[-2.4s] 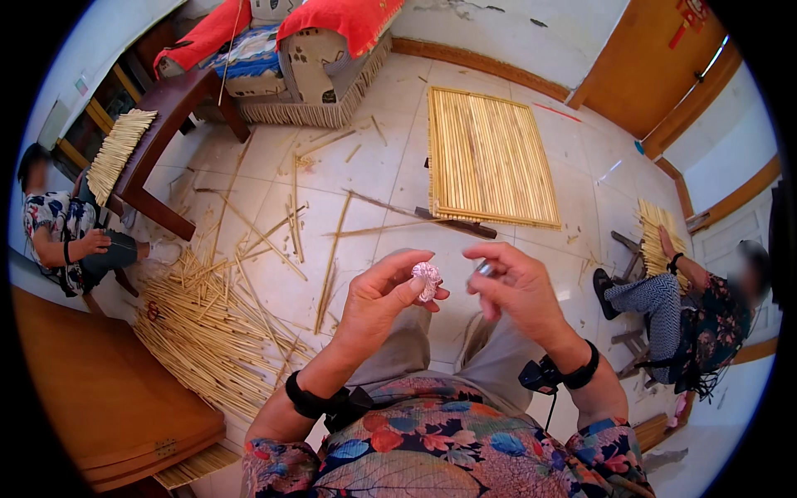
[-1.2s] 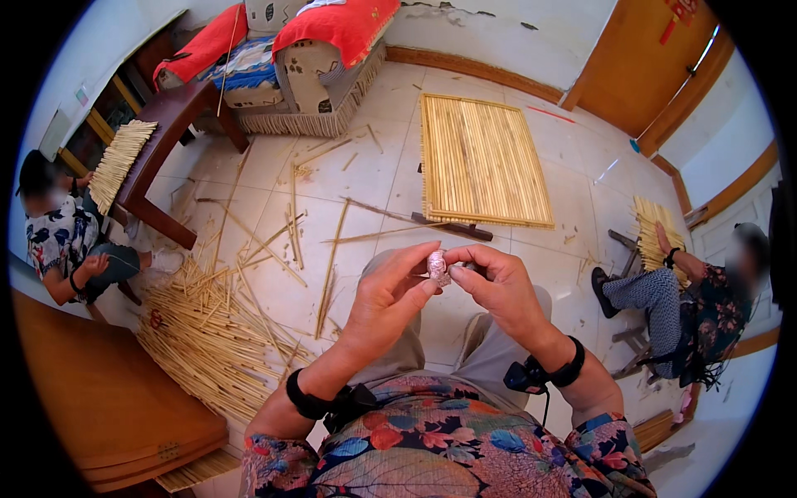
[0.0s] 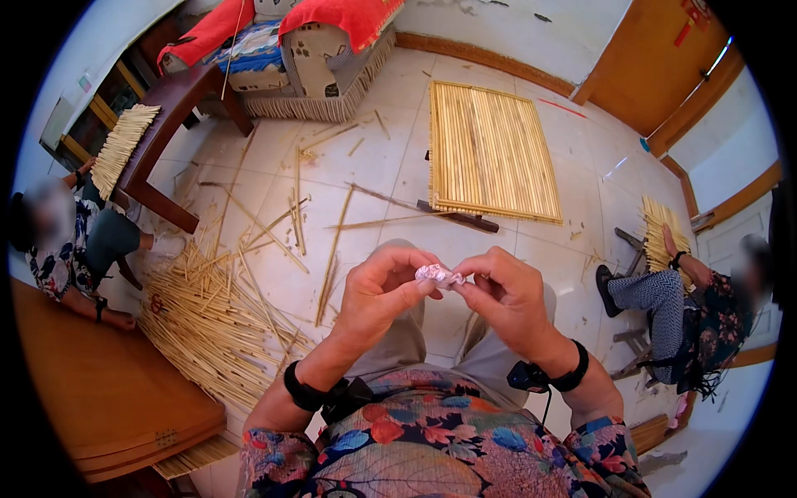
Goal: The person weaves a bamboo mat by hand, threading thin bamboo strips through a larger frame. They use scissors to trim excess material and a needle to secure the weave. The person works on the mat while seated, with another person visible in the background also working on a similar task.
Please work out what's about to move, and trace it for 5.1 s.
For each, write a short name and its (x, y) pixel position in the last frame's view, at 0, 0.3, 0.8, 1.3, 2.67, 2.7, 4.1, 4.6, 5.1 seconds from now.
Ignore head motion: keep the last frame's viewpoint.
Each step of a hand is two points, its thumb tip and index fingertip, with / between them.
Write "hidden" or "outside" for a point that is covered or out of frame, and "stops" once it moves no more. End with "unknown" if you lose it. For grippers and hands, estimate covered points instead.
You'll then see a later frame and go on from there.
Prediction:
small pink-white ball of thread: (437, 276) (442, 265) (435, 266) (432, 273) (425, 281) (424, 279) (388, 295) (373, 311) (347, 300)
metal sewing needle: hidden hidden hidden hidden (472, 268) (474, 265) (559, 278) hidden hidden
left hand: (426, 283)/(430, 264) (420, 268)/(431, 249) (428, 275)/(435, 258) (434, 286)/(432, 273) (423, 287)/(426, 269) (423, 287)/(426, 269) (392, 296)/(401, 294) (372, 307)/(378, 309) (345, 297)/(351, 296)
right hand: (459, 289)/(458, 270) (462, 268)/(459, 265) (467, 277)/(464, 264) (452, 284)/(449, 275) (487, 262)/(485, 265) (489, 261)/(487, 264) (582, 259)/(577, 262) (610, 273)/(606, 277) (603, 290)/(599, 289)

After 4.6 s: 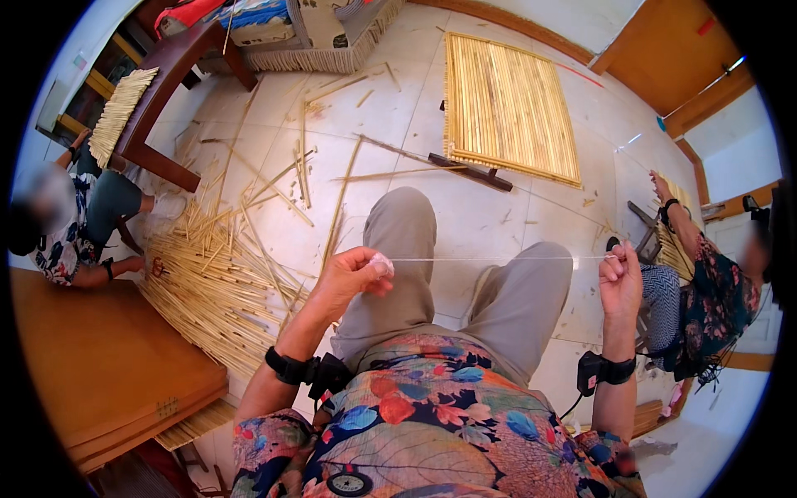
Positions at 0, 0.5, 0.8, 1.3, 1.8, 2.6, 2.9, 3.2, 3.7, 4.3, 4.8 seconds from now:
small pink-white ball of thread: (381, 265) (353, 254) (371, 281) (373, 253) (413, 253) (418, 234) (363, 228) (324, 209) (308, 185) (343, 198) (338, 205)
left hand: (380, 262)/(387, 264) (351, 250)/(357, 249) (368, 278)/(375, 275) (369, 249)/(378, 248) (419, 249)/(421, 251) (423, 232)/(425, 235) (364, 221)/(369, 222) (328, 206)/(333, 206) (309, 178)/(315, 182) (344, 194)/(346, 196) (337, 200)/(339, 200)
right hand: (628, 243)/(624, 247) (618, 261)/(614, 259) (638, 259)/(634, 255) (627, 228)/(622, 220) (608, 225)/(604, 212) (625, 240)/(623, 229) (634, 219)/(629, 204) (637, 211)/(634, 196) (661, 212)/(656, 198) (699, 220)/(694, 204) (732, 246)/(731, 237)

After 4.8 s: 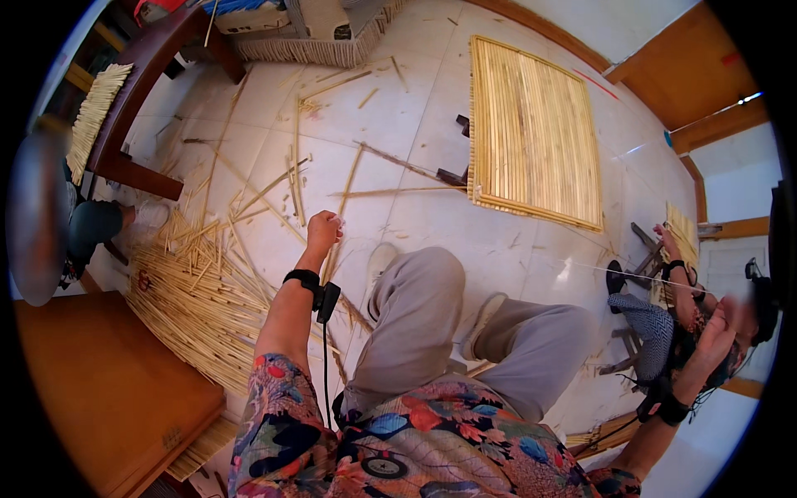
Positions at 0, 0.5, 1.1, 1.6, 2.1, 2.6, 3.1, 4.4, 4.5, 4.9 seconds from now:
small pink-white ball of thread: (339, 224) (357, 208) hidden hidden hidden hidden hidden hidden hidden hidden
metal sewing needle: hidden hidden hidden hidden (555, 375) hidden hidden hidden hidden outside
left hand: (337, 219)/(340, 219) (360, 209)/(359, 206) (530, 309)/(547, 267) (540, 340)/(541, 339) (548, 371)/(550, 368) (528, 372)/(528, 369) (510, 332)/(537, 310) outside unknown
right hand: (731, 312)/(732, 302) (730, 325)/(730, 312) (590, 302)/(594, 286) (625, 312)/(624, 300) (558, 382)/(544, 372) (593, 364)/(587, 361) (593, 356)/(593, 351) (629, 466)/(609, 462) outside outside/(563, 493)

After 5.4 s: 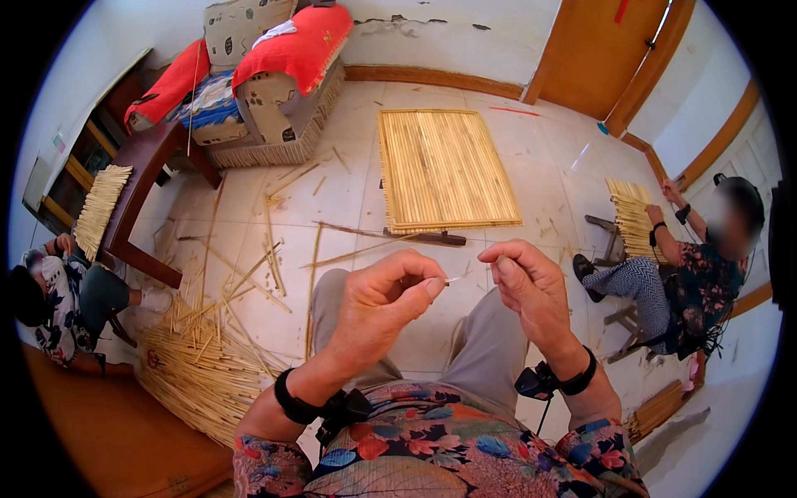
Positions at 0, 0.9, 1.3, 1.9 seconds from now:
metal sewing needle: (451, 280) (451, 284) (467, 296) (448, 294)
left hand: (435, 285)/(440, 281) (442, 291)/(447, 285) (454, 301)/(461, 295) (440, 297)/(444, 295)
right hand: (501, 262)/(482, 257) (533, 227)/(496, 233) (501, 219)/(431, 227) (480, 279)/(479, 264)

